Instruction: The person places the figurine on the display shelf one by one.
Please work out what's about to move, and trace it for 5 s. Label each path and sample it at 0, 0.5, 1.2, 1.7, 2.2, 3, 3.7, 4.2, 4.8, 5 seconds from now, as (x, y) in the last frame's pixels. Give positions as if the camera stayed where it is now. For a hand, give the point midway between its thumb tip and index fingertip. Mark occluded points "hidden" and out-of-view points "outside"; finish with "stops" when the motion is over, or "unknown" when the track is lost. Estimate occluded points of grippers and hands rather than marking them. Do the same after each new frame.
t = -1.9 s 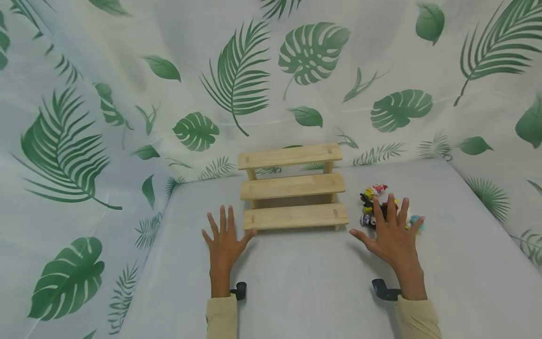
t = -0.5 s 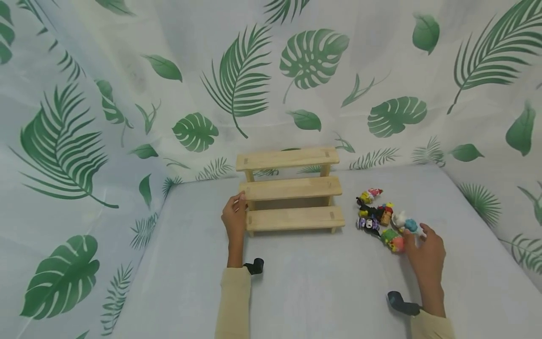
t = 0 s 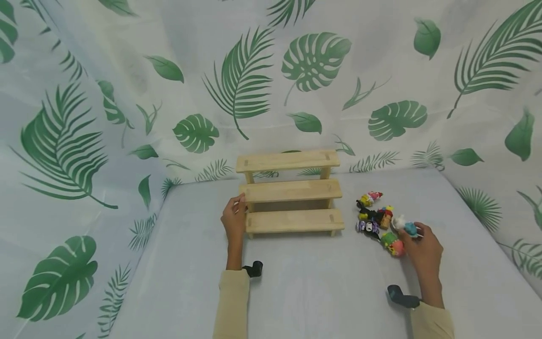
yellow figurine with white and blue hood: (405, 226) (406, 226) (406, 225) (407, 225) (416, 214) (383, 186) (353, 179) (338, 177) (314, 167) (302, 164)
right hand: (419, 228) (416, 228) (412, 227) (414, 225) (422, 212) (393, 183) (359, 177) (346, 176) (321, 166) (311, 164)

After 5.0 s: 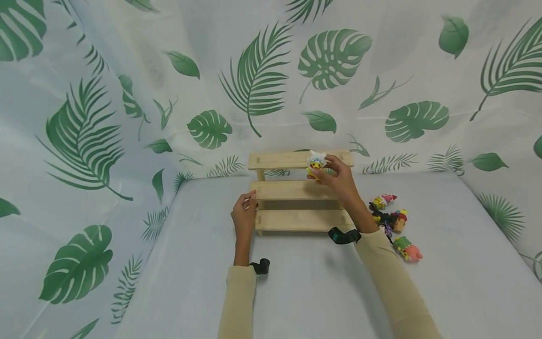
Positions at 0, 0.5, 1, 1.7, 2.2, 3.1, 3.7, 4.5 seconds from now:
yellow figurine with white and blue hood: (316, 164) (294, 152) (281, 153) (270, 152) stops
right hand: (324, 164) (303, 154) (291, 156) (279, 152) stops

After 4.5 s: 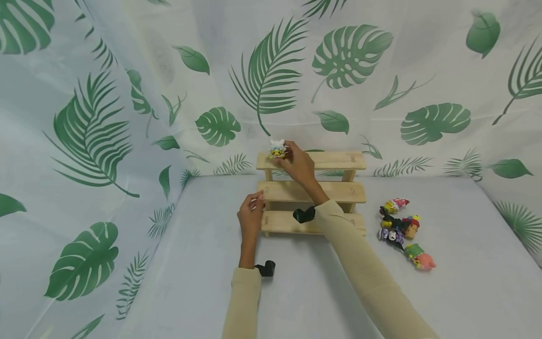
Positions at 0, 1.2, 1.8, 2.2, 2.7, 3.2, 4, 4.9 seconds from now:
right hand: (288, 151) (327, 186) (412, 240) (458, 263) (453, 262) (442, 258) (432, 255) (439, 251)

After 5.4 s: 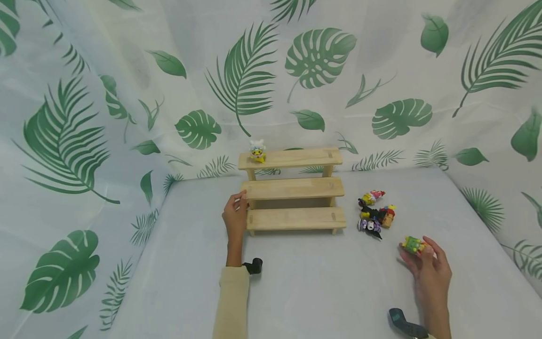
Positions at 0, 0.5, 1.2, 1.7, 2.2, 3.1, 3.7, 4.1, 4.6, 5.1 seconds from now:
pink and green figurine: (415, 246) (414, 251) (416, 250) (419, 252) (414, 247) (395, 220) (370, 180) (350, 160) (328, 149) (319, 148)
right hand: (431, 239) (426, 239) (425, 242) (426, 240) (425, 240) (402, 218) (377, 179) (358, 160) (338, 149) (329, 148)

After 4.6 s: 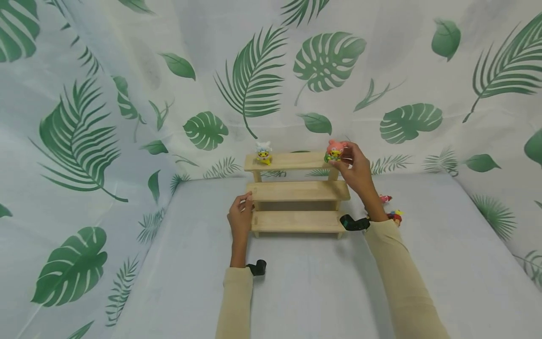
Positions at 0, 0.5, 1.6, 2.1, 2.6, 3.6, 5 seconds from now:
pink and green figurine: (335, 152) (326, 151) (321, 151) stops
right hand: (345, 152) (336, 151) (330, 151) (329, 151) (330, 152) (332, 155) (403, 207)

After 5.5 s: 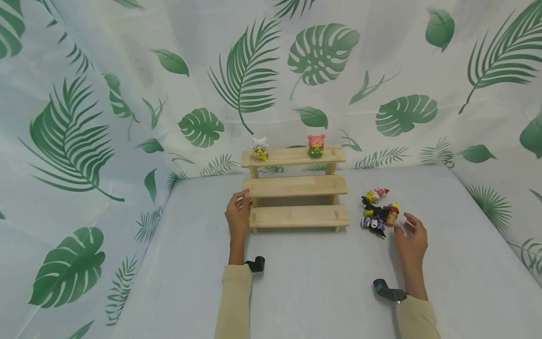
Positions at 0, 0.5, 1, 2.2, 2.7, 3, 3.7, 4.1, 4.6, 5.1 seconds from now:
red and tan figurine with yellow top: (392, 214) (392, 214) (393, 213) (403, 213) (413, 211) (410, 203) (384, 193) (363, 188) (336, 181) (299, 178)
right hand: (410, 218) (403, 212) (400, 212) (412, 210) (421, 208) (420, 200) (388, 191) (367, 187) (342, 183) (308, 180)

